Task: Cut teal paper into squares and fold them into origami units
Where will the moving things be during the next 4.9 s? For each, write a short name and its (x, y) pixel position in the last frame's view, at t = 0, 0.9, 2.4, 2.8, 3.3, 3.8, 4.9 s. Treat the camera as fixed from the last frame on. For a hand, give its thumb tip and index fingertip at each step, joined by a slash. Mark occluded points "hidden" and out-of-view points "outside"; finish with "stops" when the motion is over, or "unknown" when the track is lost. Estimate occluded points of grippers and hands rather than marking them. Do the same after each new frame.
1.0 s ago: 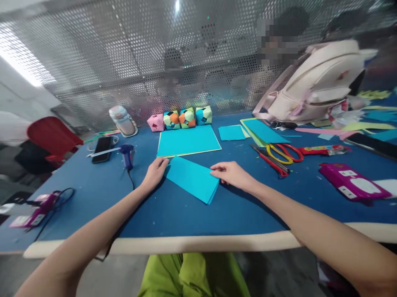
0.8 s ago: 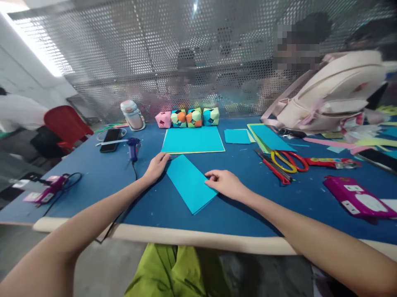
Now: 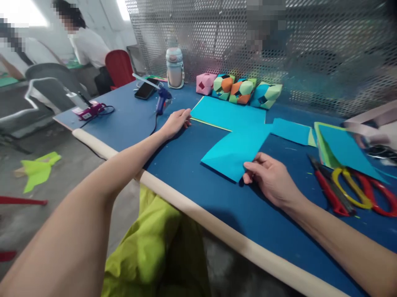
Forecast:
folded teal paper: (236, 153) (249, 146) (198, 146) (195, 153) (196, 159) (202, 159) (203, 154)
red and black utility knife: (330, 186) (330, 186) (301, 164) (291, 159) (285, 152) (267, 162) (277, 159)
left hand: (191, 108)/(191, 119) (213, 108)/(215, 123) (201, 129)/(211, 119) (212, 137)/(213, 136) (209, 168)/(217, 138) (206, 170)/(219, 141) (204, 167)/(222, 146)
right hand: (242, 163)/(249, 164) (248, 156)/(258, 163) (300, 169)/(302, 170) (285, 167)/(288, 166) (286, 159)/(285, 155) (272, 169)/(268, 162) (281, 168)/(274, 162)

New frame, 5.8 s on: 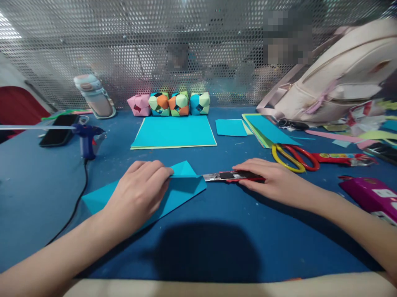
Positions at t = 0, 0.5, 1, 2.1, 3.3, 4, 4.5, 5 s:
red and black utility knife: (234, 177) (232, 177) (233, 179) (232, 180) (230, 181) (227, 184) (224, 187) (223, 191)
left hand: (166, 177)/(172, 179) (172, 177)/(181, 164) (177, 195)/(190, 180) unknown
right hand: (241, 180)/(230, 172) (241, 179)/(230, 175) (241, 181)/(229, 177) (240, 182)/(229, 178) (238, 184)/(225, 178) (235, 188)/(223, 181) (233, 191)/(221, 184) (231, 195)/(218, 188)

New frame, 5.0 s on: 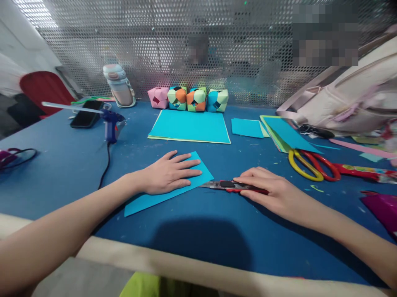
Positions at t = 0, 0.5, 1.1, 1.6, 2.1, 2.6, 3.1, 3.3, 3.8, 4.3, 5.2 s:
red and black utility knife: (233, 186) (229, 187) (225, 188) (224, 191) (218, 191) (219, 193) (213, 194) (214, 195) (209, 198) (208, 198) (205, 203)
right hand: (241, 190)/(228, 183) (236, 191)/(226, 184) (231, 193)/(221, 187) (226, 198)/(216, 190) (221, 200)/(211, 192) (214, 201)/(205, 193) (209, 204)/(199, 196) (209, 205)/(198, 196) (202, 208)/(194, 199) (203, 208)/(194, 198) (195, 213)/(184, 203)

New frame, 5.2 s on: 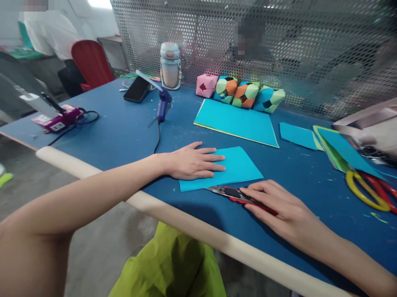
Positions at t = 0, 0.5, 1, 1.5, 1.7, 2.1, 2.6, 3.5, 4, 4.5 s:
folded teal paper: (218, 169) (217, 168) (219, 169) (217, 169) (217, 169) (216, 168) (212, 170) (263, 120) (252, 144) (261, 129)
red and black utility knife: (241, 196) (229, 196) (223, 197) (211, 201) (227, 199) (263, 202) (277, 200) stops
left hand: (212, 176)/(225, 171) (212, 177)/(226, 171) (212, 178)/(225, 172) (212, 177)/(224, 171) (212, 174)/(223, 164) (211, 166)/(214, 147) (213, 167)/(220, 155) (229, 121)/(223, 118) (222, 138)/(228, 116) (230, 131)/(224, 125)
right hand: (248, 203)/(236, 191) (240, 204)/(227, 193) (229, 203)/(218, 193) (222, 208)/(210, 197) (241, 206)/(225, 195) (277, 195)/(265, 187) (250, 162)/(249, 146) (302, 144)/(303, 125) (290, 150)/(288, 151) (290, 148)/(294, 151)

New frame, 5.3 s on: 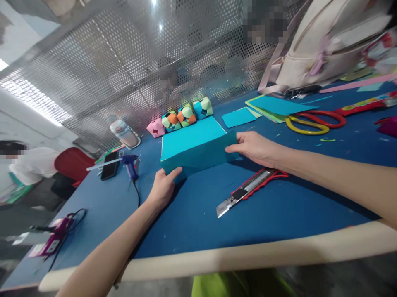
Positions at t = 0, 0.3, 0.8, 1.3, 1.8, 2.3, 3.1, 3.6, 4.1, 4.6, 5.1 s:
folded teal paper: (200, 157) (199, 157) (202, 157) (200, 156) (196, 153) (198, 157) (200, 188) (195, 177) (198, 171) (202, 172) (210, 188)
left hand: (184, 168)/(184, 162) (182, 165)/(184, 161) (180, 163)/(183, 161) (180, 164)/(182, 163) (181, 166)/(183, 163) (181, 167)/(184, 163) (177, 168)/(186, 171) (190, 172)/(193, 172) (193, 171)/(197, 167) (193, 173)/(191, 175) (195, 176)/(194, 172)
right hand: (222, 152)/(226, 149) (222, 154)/(224, 152) (221, 151)/(233, 150) (221, 153)/(234, 146) (223, 151)/(235, 141) (222, 150)/(227, 145) (224, 170)/(238, 156) (209, 162)/(217, 161) (205, 168)/(222, 172) (212, 169)/(214, 169) (212, 174)/(207, 168)

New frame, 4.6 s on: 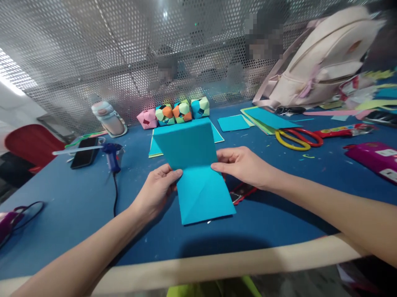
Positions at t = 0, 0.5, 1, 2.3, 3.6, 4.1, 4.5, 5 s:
folded teal paper: (197, 172) (203, 189) (204, 191) (207, 178) (201, 172) (199, 182) (208, 195) (187, 172)
left hand: (187, 172)/(184, 173) (189, 175)/(188, 170) (185, 170)/(184, 168) (185, 174)/(195, 173) (186, 176)/(178, 173) (182, 181)/(175, 179) (193, 190)/(182, 188) (179, 177)/(170, 175)
right hand: (208, 170)/(209, 169) (209, 174)/(202, 168) (211, 170)/(206, 169) (227, 158)/(212, 160) (225, 157)/(211, 156) (216, 148)/(208, 152) (198, 170)/(213, 176) (211, 156)/(212, 161)

